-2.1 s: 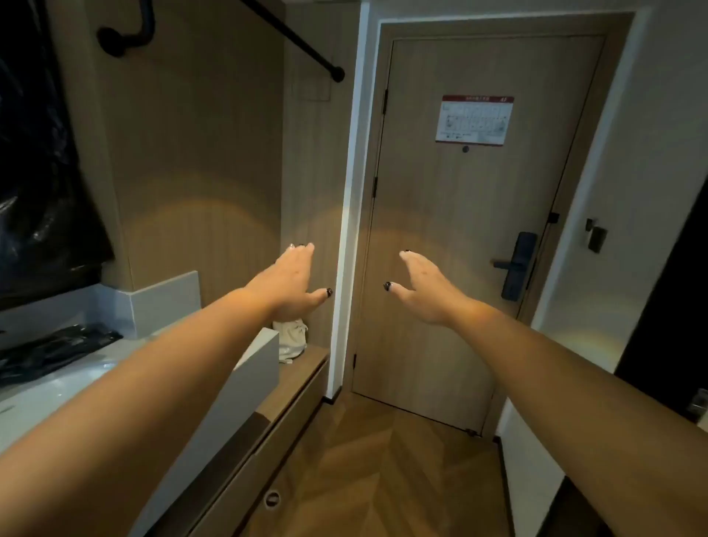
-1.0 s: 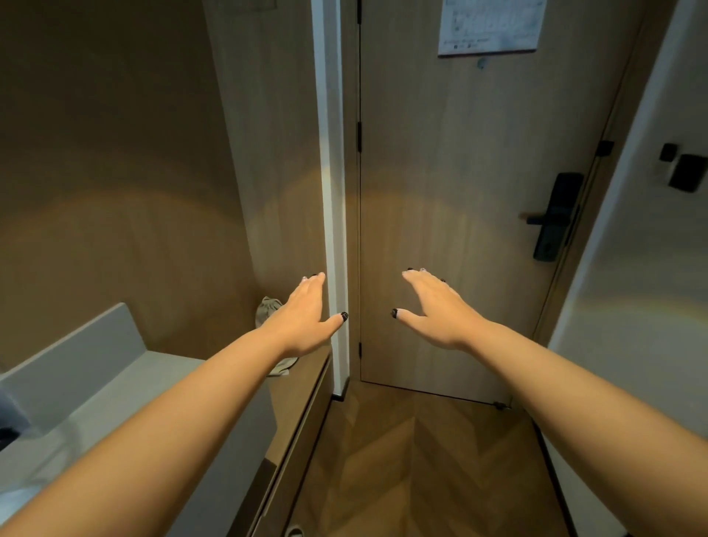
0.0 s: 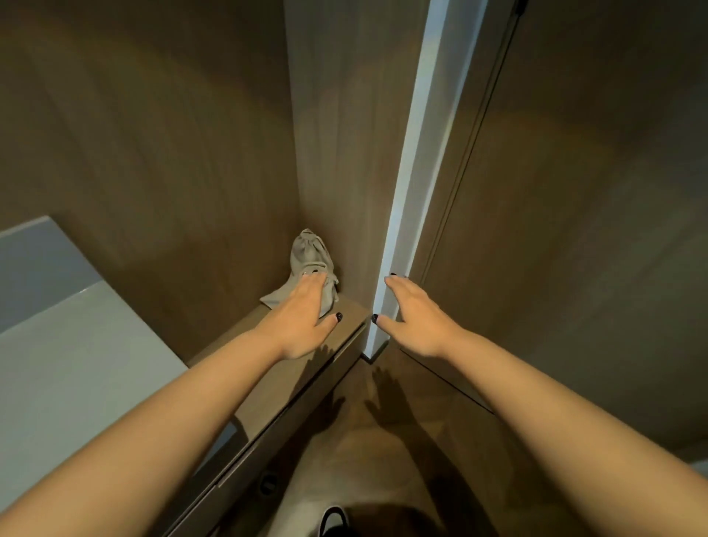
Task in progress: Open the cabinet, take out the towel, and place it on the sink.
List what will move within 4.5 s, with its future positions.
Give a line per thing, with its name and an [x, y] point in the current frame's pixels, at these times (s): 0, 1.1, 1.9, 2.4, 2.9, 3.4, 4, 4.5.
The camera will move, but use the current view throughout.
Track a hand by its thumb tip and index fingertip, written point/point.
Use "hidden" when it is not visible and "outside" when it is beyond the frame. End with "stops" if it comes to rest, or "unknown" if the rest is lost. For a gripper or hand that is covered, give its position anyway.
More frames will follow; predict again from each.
wooden drop-down cabinet door: [297, 412] [297, 412] [297, 412] [303, 398] [309, 401] [326, 420] [334, 434] [333, 435]
left hand: [338, 312]/[322, 268] [349, 312]/[320, 297] [339, 391]/[321, 380] [321, 406]/[308, 395] [312, 410]/[302, 401] [316, 439]/[315, 418] [348, 473]/[330, 444] [346, 475]/[329, 449]
right hand: [373, 314]/[384, 271] [374, 287]/[358, 269] [352, 378]/[341, 366] [331, 390]/[316, 380] [325, 388]/[319, 379] [341, 406]/[327, 408] [365, 446]/[338, 438] [360, 448]/[338, 439]

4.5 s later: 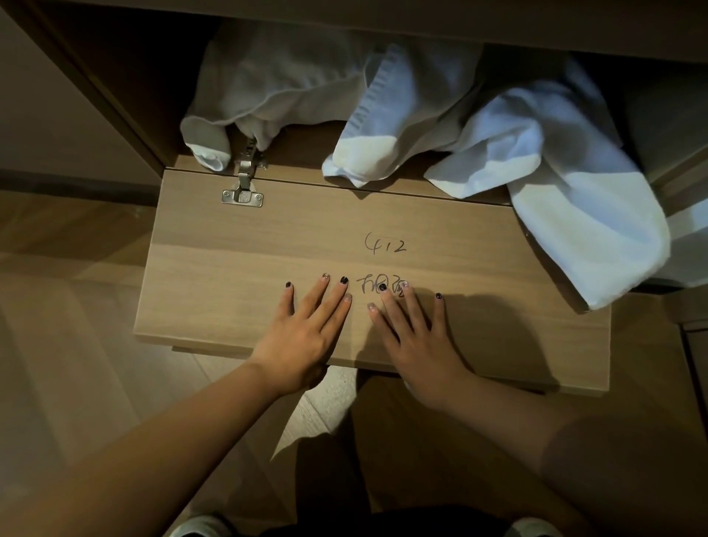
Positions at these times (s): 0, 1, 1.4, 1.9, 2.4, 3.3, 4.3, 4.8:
wooden drop-down cabinet door: [376, 279] [410, 294] stops
white towel: [559, 183] [559, 183] [559, 183] [559, 183] [550, 173] [588, 192] [580, 190] [497, 322]
white towel: [398, 116] [398, 116] [398, 116] [398, 116] [398, 116] [381, 195] [388, 189] [358, 170]
left hand: [329, 361]/[345, 290] [312, 267]/[330, 218] [384, 222]/[422, 165] [359, 232]/[379, 164] [363, 233]/[381, 164] [390, 222]/[387, 225] [394, 260]/[418, 166] [375, 239]/[350, 162]
right hand: [398, 363]/[378, 298] [442, 304]/[411, 257] [496, 237]/[470, 177] [515, 209]/[494, 189] [511, 186]/[519, 163] [452, 221]/[458, 188] [526, 180]/[523, 166] [422, 253]/[459, 242]

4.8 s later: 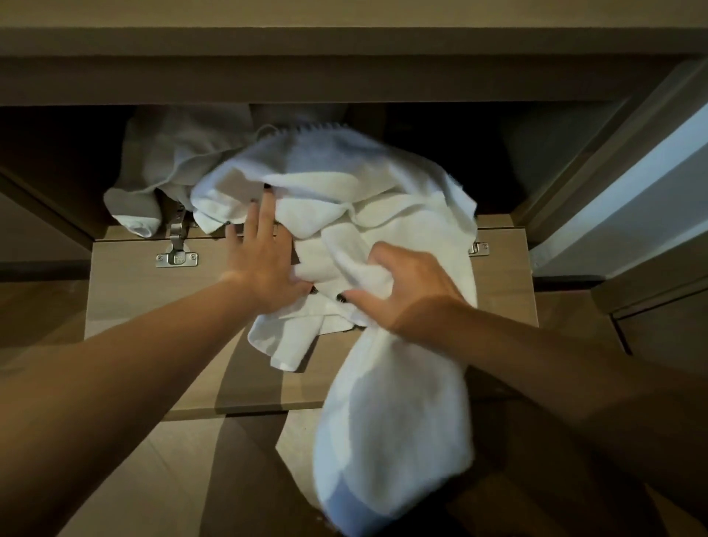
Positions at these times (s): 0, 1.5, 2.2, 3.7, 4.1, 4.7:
white towel: [404, 349] [445, 255] [348, 232] [512, 274] [496, 306] [461, 296]
white towel: [293, 216] [305, 270] [247, 293] [326, 166] [297, 122] [299, 288]
left hand: [313, 280]/[278, 212] [286, 192]/[280, 170] [284, 93]/[310, 123] [325, 122]/[345, 83] [224, 1]/outside [249, 202]/[245, 206]
right hand: [341, 291]/[373, 275] [458, 164]/[455, 107] [293, 260]/[356, 141] [493, 213]/[485, 176] [441, 226]/[428, 205] [377, 303]/[327, 191]

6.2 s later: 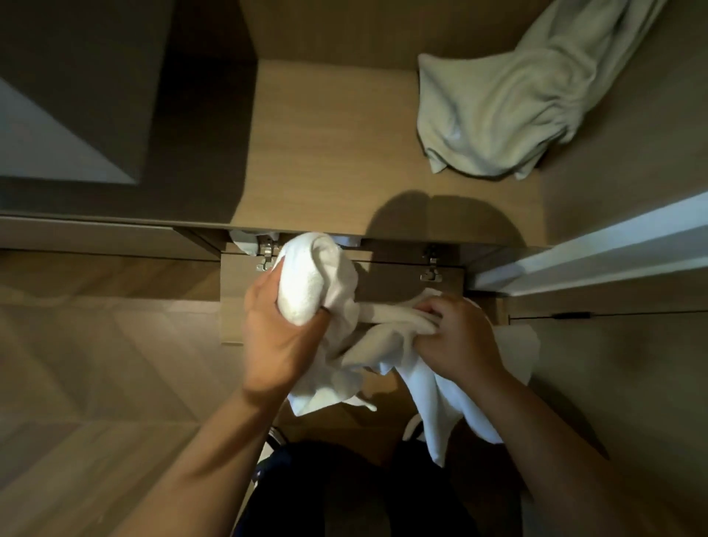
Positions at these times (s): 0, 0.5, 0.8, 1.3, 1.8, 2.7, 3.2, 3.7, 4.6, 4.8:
left hand: [327, 309]/[304, 275] outside unknown
right hand: [419, 333]/[409, 313] [676, 469]/[568, 329] unknown

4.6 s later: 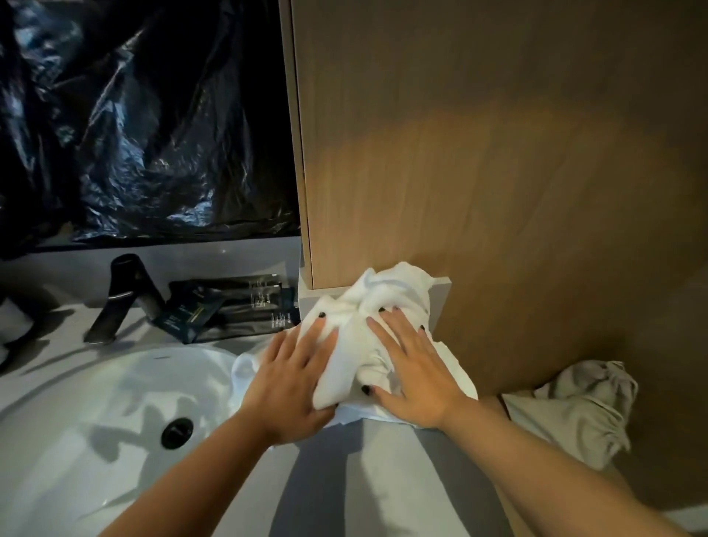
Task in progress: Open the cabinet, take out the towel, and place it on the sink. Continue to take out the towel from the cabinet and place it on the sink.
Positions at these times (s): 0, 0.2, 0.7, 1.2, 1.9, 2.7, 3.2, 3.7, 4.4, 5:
left hand: [340, 404]/[332, 334] [343, 415]/[329, 346] [347, 414]/[328, 345] [390, 427]/[365, 346] outside outside outside outside outside/[407, 536] outside
right hand: [365, 381]/[371, 317] [358, 389]/[369, 330] [361, 388]/[375, 330] [437, 424]/[426, 366] outside outside outside outside outside/[472, 524] outside/[499, 525]

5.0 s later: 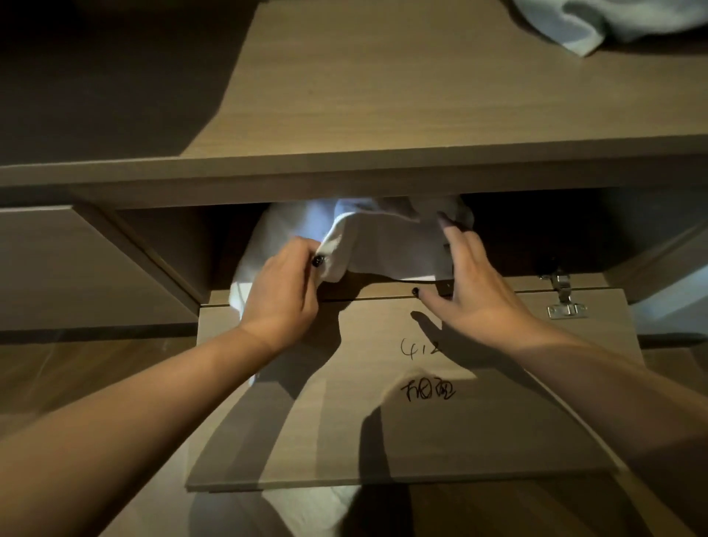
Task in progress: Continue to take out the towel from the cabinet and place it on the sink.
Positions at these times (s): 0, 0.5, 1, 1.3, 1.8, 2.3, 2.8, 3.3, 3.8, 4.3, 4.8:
white towel: [348, 241] [364, 265] [376, 285] [378, 295] [368, 277] [379, 278] [398, 298] [384, 303] [417, 282] [436, 298] [432, 315]
left hand: [312, 268]/[321, 259] [413, 305]/[390, 284] [332, 332]/[328, 324] [317, 316]/[318, 318] [393, 235]/[399, 240] [402, 317]/[394, 268] [348, 261]/[340, 249] [390, 296]/[385, 262] [383, 297]/[363, 224] [402, 317]/[351, 255] [398, 334]/[393, 309]
right hand: [415, 288]/[437, 213] [438, 274]/[425, 261] [456, 314]/[452, 304] [481, 304]/[485, 308] [378, 299]/[386, 252] [426, 287]/[434, 269] [444, 338]/[453, 305] [370, 361]/[432, 218] [462, 264]/[457, 225] [558, 265]/[542, 231] [418, 315]/[488, 216]

